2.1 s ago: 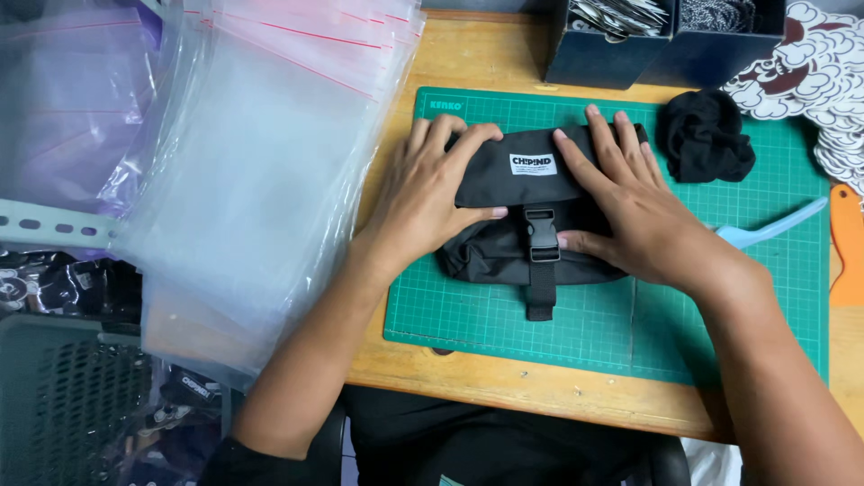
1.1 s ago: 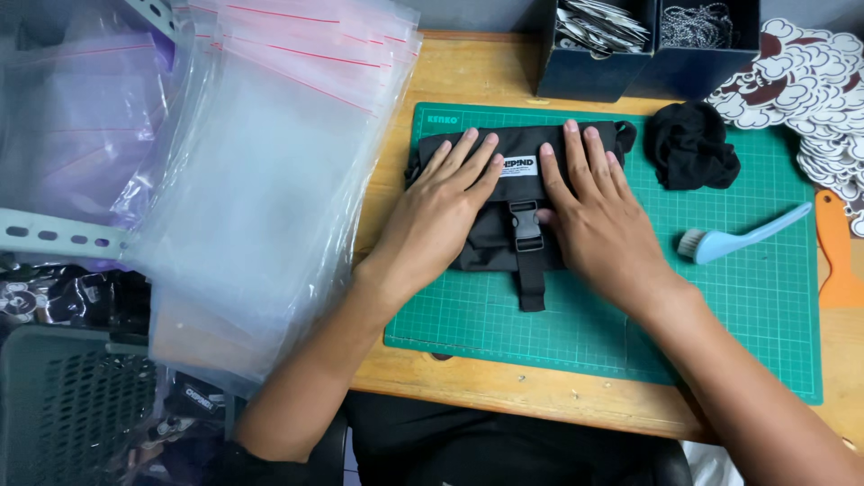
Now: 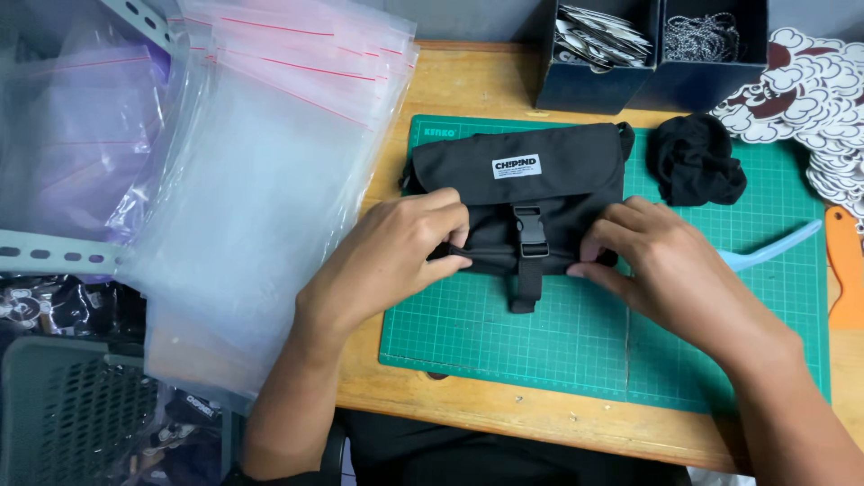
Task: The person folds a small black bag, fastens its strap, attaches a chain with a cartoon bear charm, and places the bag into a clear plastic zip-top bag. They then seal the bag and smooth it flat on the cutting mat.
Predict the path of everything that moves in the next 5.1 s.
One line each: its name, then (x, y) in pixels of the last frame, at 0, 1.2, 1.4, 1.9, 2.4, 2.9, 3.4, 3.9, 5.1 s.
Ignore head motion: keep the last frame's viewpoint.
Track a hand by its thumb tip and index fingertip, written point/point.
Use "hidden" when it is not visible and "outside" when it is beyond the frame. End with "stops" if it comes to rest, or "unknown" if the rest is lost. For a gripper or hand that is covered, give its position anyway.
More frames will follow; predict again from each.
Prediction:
small black buckle bag: (521, 200) (533, 232) (542, 234) (555, 236) (564, 248) (559, 258) (562, 265) stops
short silver ball chain: hidden hidden hidden outside (632, 84) (518, 172) (517, 173) stops
left hand: (467, 267)/(446, 248) (460, 162)/(427, 180) (464, 154)/(445, 172) (479, 170)/(454, 158) (496, 173)/(497, 156) (500, 189)/(506, 161) (507, 185)/(511, 172) (503, 179)/(514, 165) (507, 186)/(515, 169)
right hand: (572, 272)/(591, 265) (719, 32)/(749, 43) (667, 45)/(719, 43) outside/(736, 4) (663, 70)/(655, 73) (539, 176)/(537, 176) (535, 189)/(531, 180) (537, 184)/(530, 176) (529, 182)/(523, 175)

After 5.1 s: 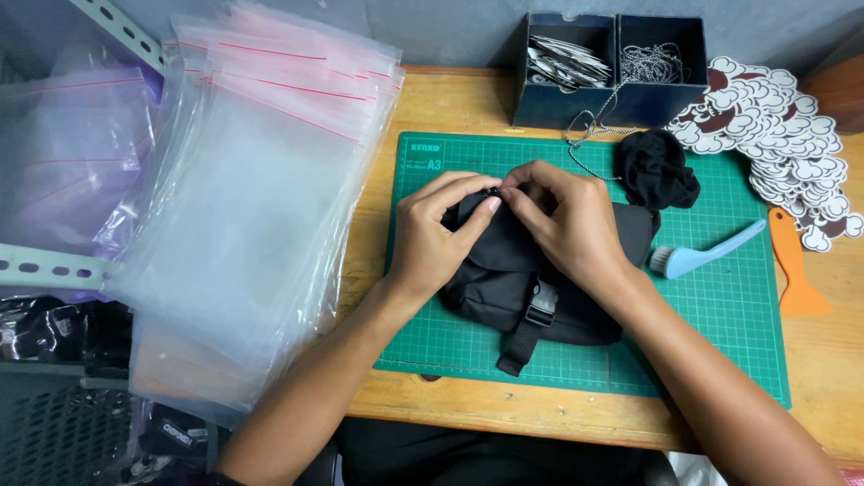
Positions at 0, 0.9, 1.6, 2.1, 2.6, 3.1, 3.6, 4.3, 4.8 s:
short silver ball chain: (497, 189) (499, 185) (525, 227) (529, 229) (528, 228) (526, 228) (512, 196) (529, 208) (537, 196)
tangled strand of ball chains: (587, 130) (587, 130) (587, 127) (661, 59) (668, 11) hidden hidden hidden hidden
left hand: (492, 197)/(500, 181) (480, 185)/(473, 186) (508, 209)/(503, 213) (509, 213)/(507, 212) (507, 216)/(507, 213) (507, 208)/(506, 207) (504, 198)/(504, 199) (527, 213)/(533, 191) (519, 211)/(524, 207)
right hand: (512, 195)/(506, 188) (528, 182)/(515, 174) (586, 151)/(584, 140) (668, 50)/(661, 53) outside (575, 136)/(573, 132) (526, 202)/(517, 197) (533, 208)/(531, 205) (651, 181)/(650, 160)

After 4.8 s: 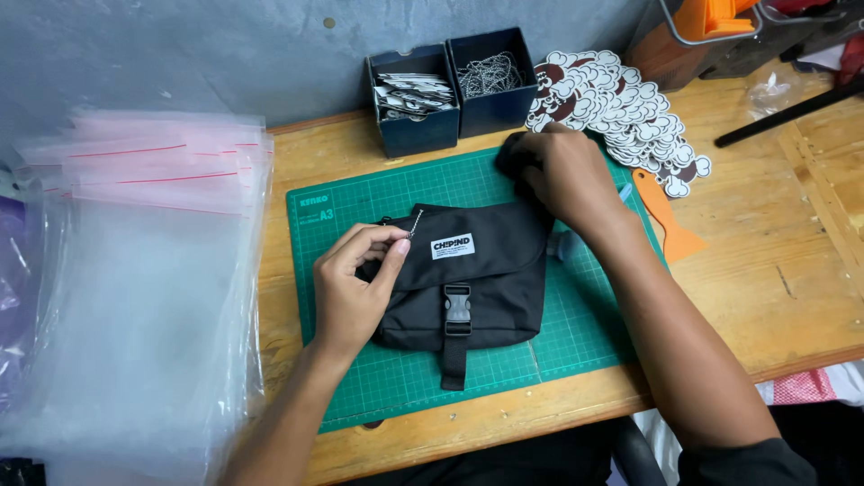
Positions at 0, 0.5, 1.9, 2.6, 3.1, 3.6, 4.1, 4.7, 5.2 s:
short silver ball chain: (414, 221) (416, 226) (412, 229) (393, 218) (386, 213) (403, 228) (403, 227) (405, 225) (402, 233)
cartoon bear charm tag: hidden (589, 81) (583, 57) (458, 229) (423, 260) stops
crumpled black cloth: (521, 159) (595, 179) stops
left hand: (402, 240)/(406, 236) (406, 238)/(408, 238) (402, 240)/(407, 240) (381, 232)/(385, 226) (382, 230)/(383, 213) (392, 235)/(390, 225) (393, 239)/(392, 226) (399, 242)/(390, 220) (398, 245)/(390, 222)
right hand: (526, 174)/(519, 155) (571, 107)/(590, 109) (593, 72)/(606, 79) (441, 197)/(434, 176) (413, 246)/(400, 206) (411, 232)/(411, 203) (409, 227)/(411, 203) (414, 231)/(418, 213) (413, 235)/(414, 205)

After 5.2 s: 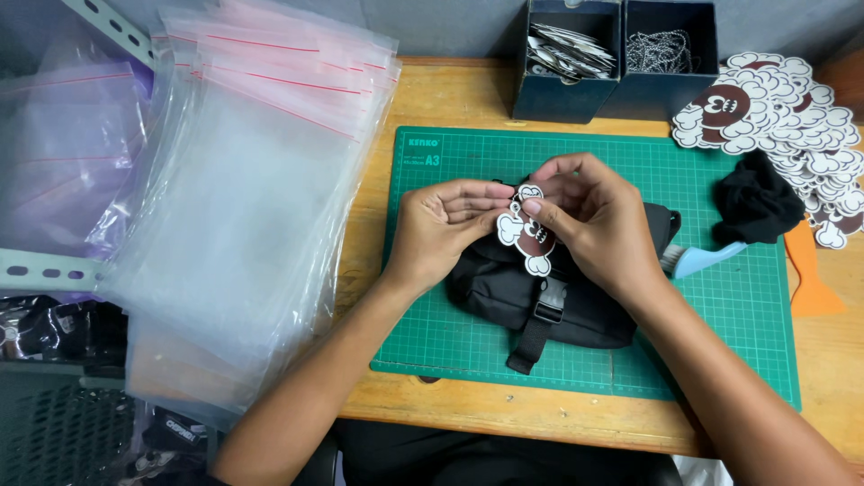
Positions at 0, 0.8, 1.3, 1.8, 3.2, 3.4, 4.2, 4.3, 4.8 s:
cartoon bear charm tag: (533, 234) (530, 234) (529, 240) (526, 233) (501, 234) (504, 229) (503, 233) (503, 233) (498, 217)
left hand: (510, 213)/(507, 187) (504, 211)/(501, 177) (500, 206)/(497, 179) stops
right hand: (526, 207)/(536, 175) (525, 208)/(544, 195) (519, 213)/(538, 202) (522, 212)/(523, 205) (518, 204)/(522, 205) (522, 199)/(524, 199) (515, 205)/(511, 186) (518, 199)/(516, 191) (531, 197)/(521, 187)

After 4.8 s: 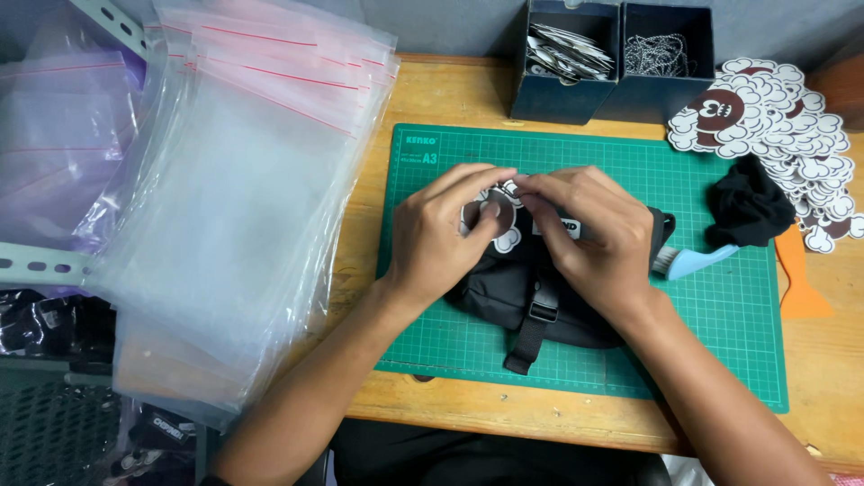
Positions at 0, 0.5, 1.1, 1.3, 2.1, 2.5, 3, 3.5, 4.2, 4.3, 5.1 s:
short silver ball chain: (513, 184) (518, 188) (511, 186) (507, 187) (509, 184) (494, 195) (498, 189) (498, 186) (502, 198) (502, 195) (490, 203)
cartoon bear charm tag: (494, 215) (497, 219) (498, 222) (496, 223) (502, 226) (492, 231) (503, 227) (503, 226) (504, 233) (507, 233) (495, 245)
left hand: (495, 201)/(512, 171) (505, 196)/(512, 189) (496, 180)/(510, 181) (500, 196)/(499, 181) (492, 182)/(510, 181) (486, 202)/(481, 199) (490, 190)/(492, 188) (491, 191)/(495, 186) (496, 189)/(509, 188) (493, 188)/(506, 187) (486, 202)/(480, 201)
right hand: (528, 195)/(519, 184) (532, 187)/(522, 175) (526, 185)/(523, 184) (516, 175)/(520, 175) (509, 169)/(514, 173) (497, 189)/(505, 193) (497, 191)/(510, 191) (500, 192)/(505, 186) (498, 205)/(486, 163) (500, 204)/(484, 182) (496, 205)/(497, 196)

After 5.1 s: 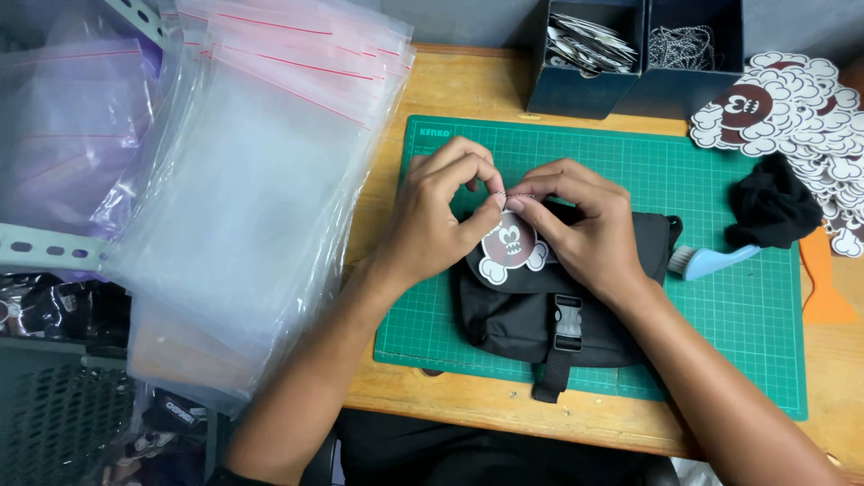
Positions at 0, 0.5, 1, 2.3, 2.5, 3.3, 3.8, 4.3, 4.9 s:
left hand: (500, 198)/(495, 196) (495, 203)/(497, 208) (500, 207)/(499, 213) (496, 205)/(493, 217) (491, 208)/(496, 214) (492, 211)/(499, 213) (493, 211)/(499, 211) (490, 215)/(497, 212) (496, 206)/(496, 206)
right hand: (510, 201)/(512, 192) (508, 205)/(511, 203) (503, 208)/(506, 204) (500, 211)/(500, 210) (503, 207)/(503, 208) stops

